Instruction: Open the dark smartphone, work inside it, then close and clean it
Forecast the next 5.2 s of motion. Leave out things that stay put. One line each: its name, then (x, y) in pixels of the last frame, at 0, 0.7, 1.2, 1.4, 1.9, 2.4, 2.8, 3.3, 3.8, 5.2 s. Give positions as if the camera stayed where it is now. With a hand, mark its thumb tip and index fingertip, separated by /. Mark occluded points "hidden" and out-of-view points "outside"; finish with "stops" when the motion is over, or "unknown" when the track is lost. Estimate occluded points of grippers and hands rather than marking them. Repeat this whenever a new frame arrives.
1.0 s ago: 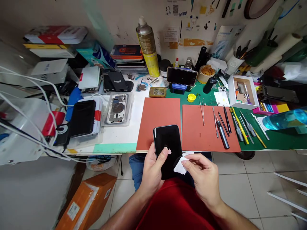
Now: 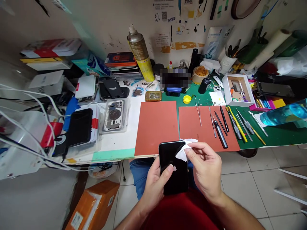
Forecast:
dark smartphone: (174, 167) (180, 175) (178, 176) (178, 176) (176, 175) (177, 175) (173, 171) (170, 166) (169, 165) (167, 157)
small white cleaning wipe: (184, 151) (177, 151) (183, 153) (175, 154) (178, 153) (178, 152) (184, 148) (182, 150) (180, 152) (178, 161)
left hand: (172, 164)/(171, 151) (179, 172)/(182, 158) (178, 173)/(182, 157) (178, 173)/(182, 156) (177, 172)/(182, 156) (179, 171)/(183, 155) (174, 169)/(177, 154) (169, 162)/(166, 148) (166, 160)/(164, 148) (155, 146)/(169, 139)
right hand: (185, 146)/(187, 146) (178, 152)/(176, 153) (179, 153)/(178, 154) (178, 154)/(174, 157) (177, 153)/(176, 154) (176, 152)/(176, 152) (184, 148)/(185, 146) (183, 147)/(184, 147) (180, 147)/(181, 149) (172, 186)/(170, 162)

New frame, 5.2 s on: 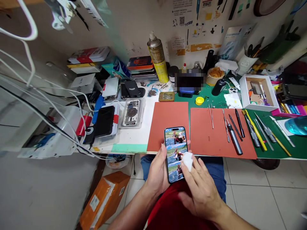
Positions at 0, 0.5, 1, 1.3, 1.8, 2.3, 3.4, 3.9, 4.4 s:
dark smartphone: (177, 155) (179, 165) (178, 160) (176, 159) (175, 154) (178, 164) (180, 167) (180, 165) (181, 160)
small white cleaning wipe: (188, 160) (181, 139) (168, 180) (172, 183) (168, 177) (187, 142) (176, 139) (179, 148) (169, 160)
left hand: (167, 143)/(179, 137) (163, 147)/(182, 142) (164, 143)/(182, 141) (166, 143)/(183, 141) (164, 141)/(181, 137) (170, 148)/(186, 143) (171, 149)/(178, 139) (168, 146)/(179, 138) (161, 143)/(180, 138)
right hand: (180, 184)/(180, 160) (169, 182)/(174, 143) (175, 217)/(168, 172) (178, 220)/(173, 171) outside/(166, 181) (181, 203)/(177, 154) (177, 187)/(175, 142) (180, 190)/(176, 146) (172, 203)/(166, 158)

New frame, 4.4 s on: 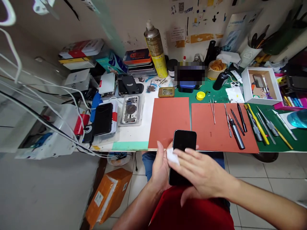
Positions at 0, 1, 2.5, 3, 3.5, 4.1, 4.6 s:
dark smartphone: (183, 157) (180, 157) (177, 153) (175, 152) (176, 150) (177, 151) (170, 146)
small white cleaning wipe: (172, 157) (196, 120) (182, 157) (194, 153) (222, 124) stops
left hand: (163, 140)/(182, 135) (171, 142)/(187, 139) (168, 140)/(177, 132) (164, 138)/(179, 134) (164, 137)/(177, 130) (166, 137)/(182, 133) (157, 136)/(171, 128)
right hand: (176, 198)/(169, 155) (196, 156)/(190, 124) (185, 155)/(183, 160) (199, 148)/(195, 150) (182, 153)/(184, 152) (179, 155)/(180, 155) (205, 155)/(202, 154)

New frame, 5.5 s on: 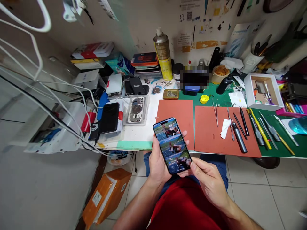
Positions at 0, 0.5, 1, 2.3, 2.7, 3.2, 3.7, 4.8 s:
dark smartphone: (172, 146) (177, 156) (183, 161) (187, 167) (188, 168) (191, 168) (191, 163) (182, 160)
left hand: (157, 135)/(173, 127) (158, 145)/(178, 141) (168, 147)/(186, 142) (175, 153)/(193, 151) (179, 153)/(185, 138) (186, 156)/(187, 140) (187, 152)/(188, 138) (177, 141)/(186, 129)
right hand: (190, 163)/(179, 163) (190, 153)/(191, 139) (193, 142)/(186, 133) (201, 140)/(190, 139) (195, 141)/(185, 138) (192, 142)/(186, 145) (190, 140)/(187, 144) (182, 146)/(191, 127)

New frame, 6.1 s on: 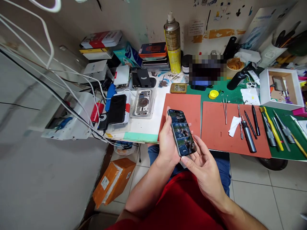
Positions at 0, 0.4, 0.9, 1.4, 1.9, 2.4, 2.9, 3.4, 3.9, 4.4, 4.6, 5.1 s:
dark smartphone: (182, 132) (181, 133) (178, 132) (204, 125) (191, 110) (193, 110) (198, 112) (201, 111) (201, 111) (198, 108) stops
left hand: (171, 115)/(178, 111) (169, 115)/(179, 108) (167, 116)/(170, 104) (197, 135)/(200, 109) (201, 116)/(190, 94) (201, 116)/(190, 93) (201, 118)/(194, 92) (205, 115)/(196, 91) (205, 116)/(197, 91) (201, 112)/(193, 90) (202, 115)/(192, 91) (202, 115)/(191, 90)
right hand: (183, 157)/(192, 135) (183, 156)/(191, 136) (200, 145)/(190, 139) (212, 116)/(208, 129) (231, 94)/(233, 91) (231, 94)/(232, 95) (220, 99)/(215, 99) (216, 108)/(210, 108) (217, 109)/(204, 106) (209, 119)/(204, 94) (229, 105)/(226, 90) (232, 95)/(233, 90)

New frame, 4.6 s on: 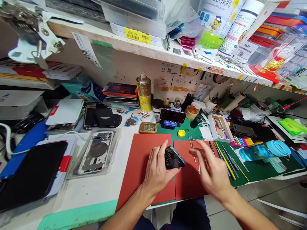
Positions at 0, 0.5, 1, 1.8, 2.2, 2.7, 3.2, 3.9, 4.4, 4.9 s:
left hand: (176, 161)/(166, 141) (176, 160)/(165, 139) (176, 160)/(164, 139) (177, 160)/(168, 141) (180, 160)/(169, 141) (173, 158)/(169, 142) (168, 156)/(167, 141) (174, 157)/(165, 140) (178, 156)/(165, 139) (179, 157)/(165, 139)
right hand: (198, 154)/(194, 140) (196, 133)/(196, 129) (196, 131)/(196, 131) (183, 150)/(177, 146) (182, 153)/(175, 150) (180, 156)/(171, 152) (179, 157)/(169, 149) (178, 159)/(174, 145) (182, 153)/(179, 143) (180, 147)/(178, 143)

